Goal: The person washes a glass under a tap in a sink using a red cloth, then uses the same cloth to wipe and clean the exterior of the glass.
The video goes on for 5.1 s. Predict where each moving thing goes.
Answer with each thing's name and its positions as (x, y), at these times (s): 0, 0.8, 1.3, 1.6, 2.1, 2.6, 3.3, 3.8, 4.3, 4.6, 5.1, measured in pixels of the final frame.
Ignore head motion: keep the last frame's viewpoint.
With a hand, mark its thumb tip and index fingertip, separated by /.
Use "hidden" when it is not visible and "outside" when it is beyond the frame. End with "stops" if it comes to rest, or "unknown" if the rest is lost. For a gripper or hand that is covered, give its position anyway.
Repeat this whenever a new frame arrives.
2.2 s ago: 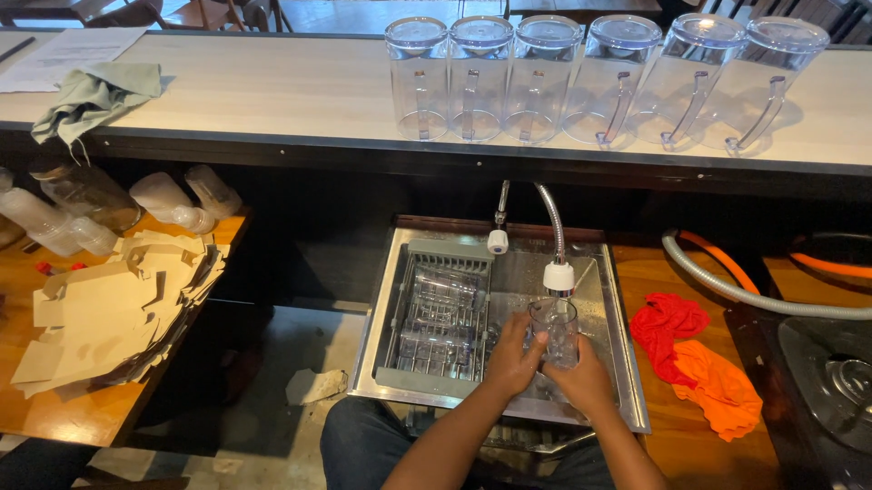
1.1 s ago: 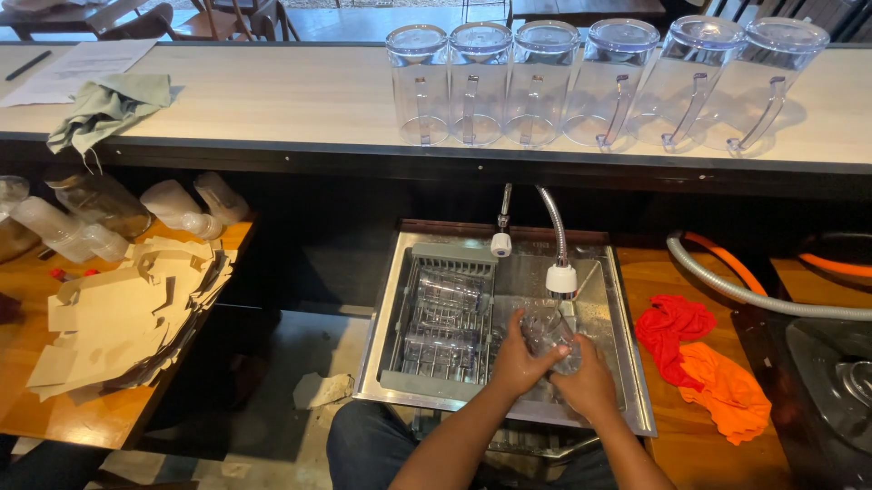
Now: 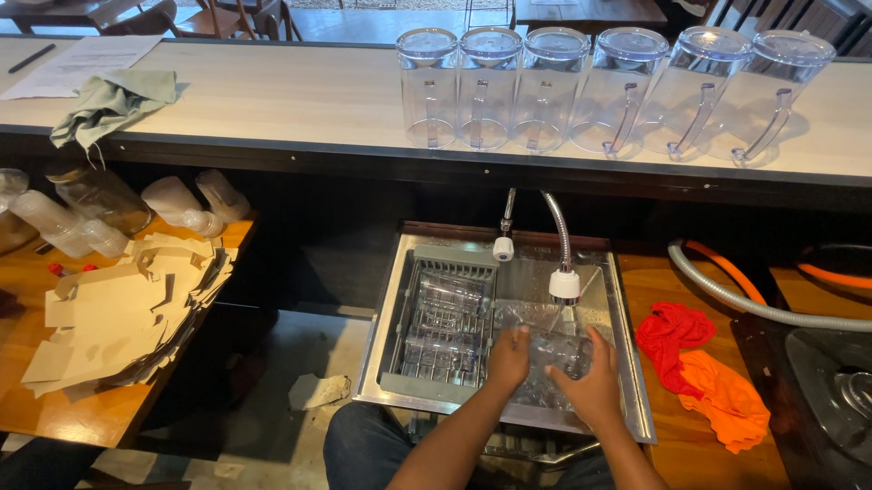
clear glass mug: (559, 354) (573, 351) (553, 337) (543, 336) (537, 335) (536, 334) (538, 332) (538, 332) (538, 335) (541, 335) (564, 346)
left hand: (526, 326)/(525, 339) (552, 344)/(557, 342) (560, 363)/(535, 321) (554, 354)/(528, 332) (552, 359)/(523, 329) (554, 358)/(524, 329) (553, 359)/(523, 329) (557, 358)/(525, 330) (557, 356)/(525, 329) (560, 356)/(528, 327) (564, 378)/(549, 328)
right hand: (548, 368)/(587, 325) (557, 360)/(578, 330) (532, 334)/(540, 305) (529, 337)/(537, 317) (548, 330)/(546, 306) (548, 330)/(547, 304) (548, 329)/(548, 304) (548, 331)/(548, 307) (548, 332)/(547, 308) (543, 334)/(554, 305) (548, 355)/(585, 316)

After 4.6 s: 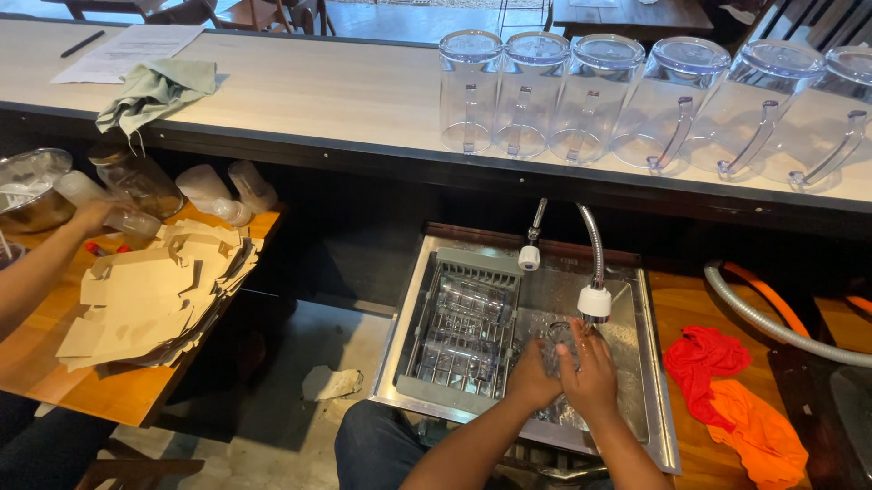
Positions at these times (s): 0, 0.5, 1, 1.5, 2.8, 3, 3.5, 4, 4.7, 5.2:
clear glass mug: (559, 350) (583, 363) (580, 376) (579, 374) (573, 363) stops
left hand: (578, 374)/(544, 340) (581, 397)/(567, 343) (553, 332)/(561, 321) (560, 322)/(570, 314) (562, 351)/(549, 342) (567, 360)/(553, 344) (576, 377)/(567, 355) (576, 374)/(564, 351) (582, 375)/(563, 328) (581, 372)/(552, 323)
right hand: (560, 349)/(574, 319) (565, 372)/(606, 333) (564, 387)/(598, 350) (559, 385)/(596, 350) (571, 397)/(604, 351) (565, 400)/(598, 350) (568, 393)/(594, 357) (564, 391)/(589, 352) (573, 393)/(586, 366) (569, 393)/(584, 360)

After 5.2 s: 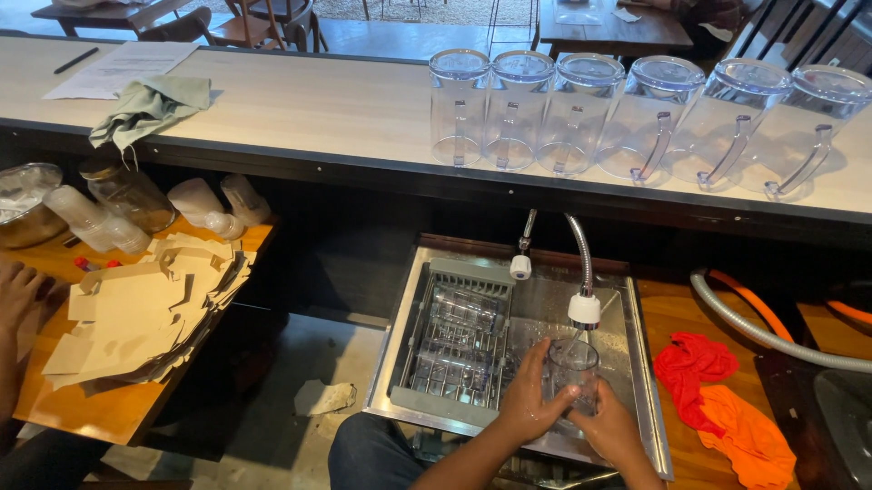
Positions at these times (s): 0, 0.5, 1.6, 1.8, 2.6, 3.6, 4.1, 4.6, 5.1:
clear glass mug: (572, 374) (576, 373) (575, 372) (572, 372) (571, 373) (564, 376) (572, 378) (578, 379) (570, 350)
left hand: (578, 387)/(548, 338) (580, 390)/(552, 342) (579, 391)/(551, 340) (581, 391)/(550, 339) (570, 382)/(546, 340) (555, 342)/(548, 365) (547, 345)/(553, 363) (551, 347)/(564, 368) (538, 335)/(552, 344)
right hand: (567, 408)/(581, 375) (574, 410)/(581, 386) (567, 404)/(575, 381) (566, 409)/(574, 378) (565, 408)/(577, 379) (558, 407)/(588, 362) (557, 407)/(613, 357) (560, 391)/(587, 372) (551, 356)/(581, 348)

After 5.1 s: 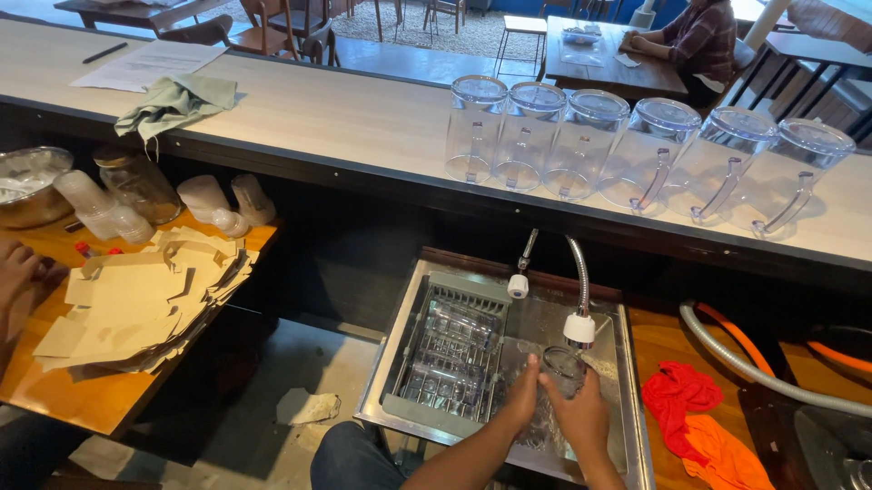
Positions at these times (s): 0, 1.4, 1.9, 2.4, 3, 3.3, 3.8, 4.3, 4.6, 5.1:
clear glass mug: (561, 373) (567, 385) (548, 386) (546, 382) (552, 375) (557, 375) (558, 372) (547, 373) (548, 377) (554, 379)
left hand: (532, 355)/(544, 366) (603, 361)/(574, 368) (567, 380)/(542, 372) (550, 392)/(528, 362) (542, 389)/(527, 360) (547, 387)/(527, 363) (538, 366)/(525, 361) (554, 374)/(518, 362) (556, 374)/(520, 368) (524, 359)/(526, 363)
right hand: (543, 377)/(572, 372) (590, 383)/(593, 370) (566, 380)/(565, 371) (582, 373)/(586, 373) (575, 376)/(568, 372) (575, 376)/(577, 387) (543, 395)/(559, 384) (541, 401)/(552, 394) (537, 402)/(547, 374) (537, 395)/(559, 398)

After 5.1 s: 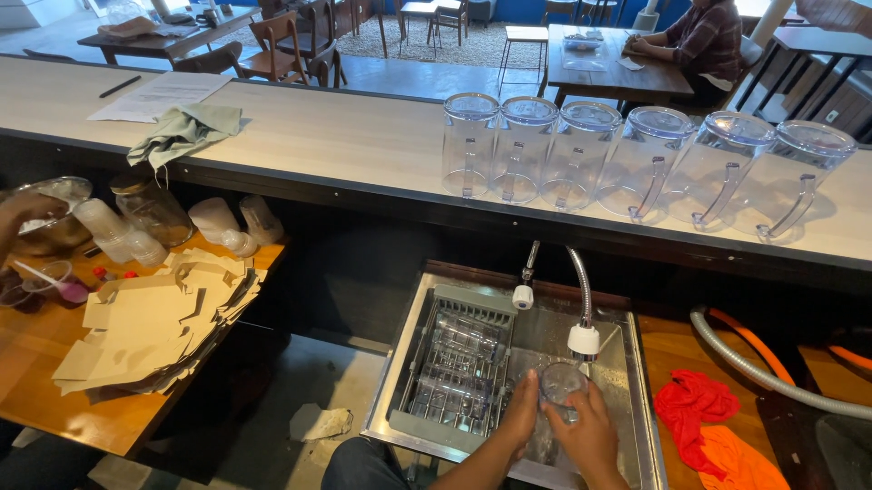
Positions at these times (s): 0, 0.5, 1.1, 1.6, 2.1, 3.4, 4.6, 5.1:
clear glass mug: (561, 389) (564, 389) (560, 390) (566, 392) (565, 391) (569, 422) (573, 381) (568, 386)
left hand: (529, 370)/(533, 374) (532, 372)/(536, 378) (536, 372)/(546, 380) (540, 374)/(541, 381) (539, 373)/(545, 379) (553, 387)/(562, 381) (576, 430)/(551, 372) (564, 429)/(542, 374)
right hand: (546, 406)/(568, 409) (548, 405)/(570, 413) (548, 410)/(564, 413) (549, 409)/(568, 411) (549, 408)/(585, 374) (584, 410)/(544, 400) (561, 394)/(581, 371) (551, 405)/(578, 401)

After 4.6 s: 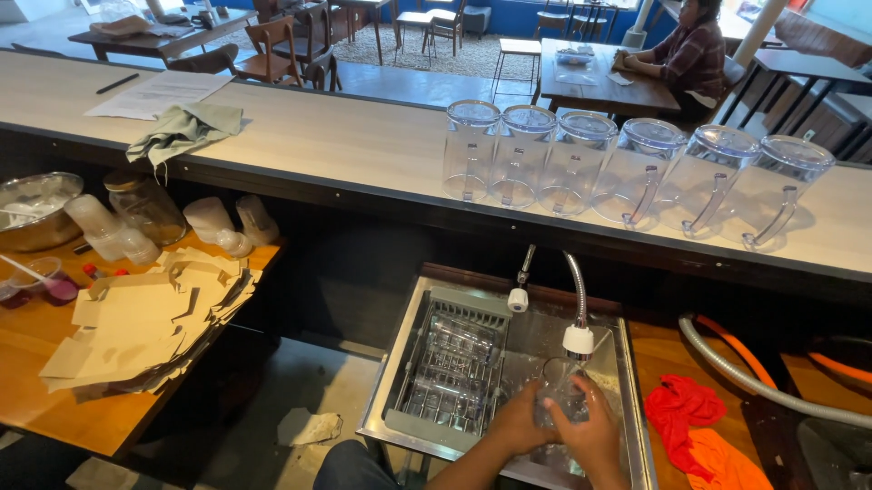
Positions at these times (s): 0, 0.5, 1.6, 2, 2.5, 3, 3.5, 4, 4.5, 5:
clear glass mug: (561, 389) (557, 394) (559, 394) (559, 394) (550, 396) (547, 392) (547, 395) (542, 385) (552, 386) (563, 400)
left hand: (564, 439)/(540, 380) (552, 437)/(531, 382) (551, 397)/(538, 369) (556, 402)/(537, 370) (557, 421)/(551, 406) (556, 421)/(558, 419) (556, 418)/(549, 422) (553, 401)/(544, 403) (560, 409)/(558, 403) (549, 422)/(540, 396)
right hand: (549, 402)/(570, 379) (540, 413)/(566, 409) (552, 414)/(570, 403) (543, 407)/(565, 409) (549, 414)/(553, 401) (555, 421)/(545, 382) (549, 428)/(548, 378) (573, 408)/(591, 383) (585, 384)/(579, 391) (594, 384)/(591, 397)

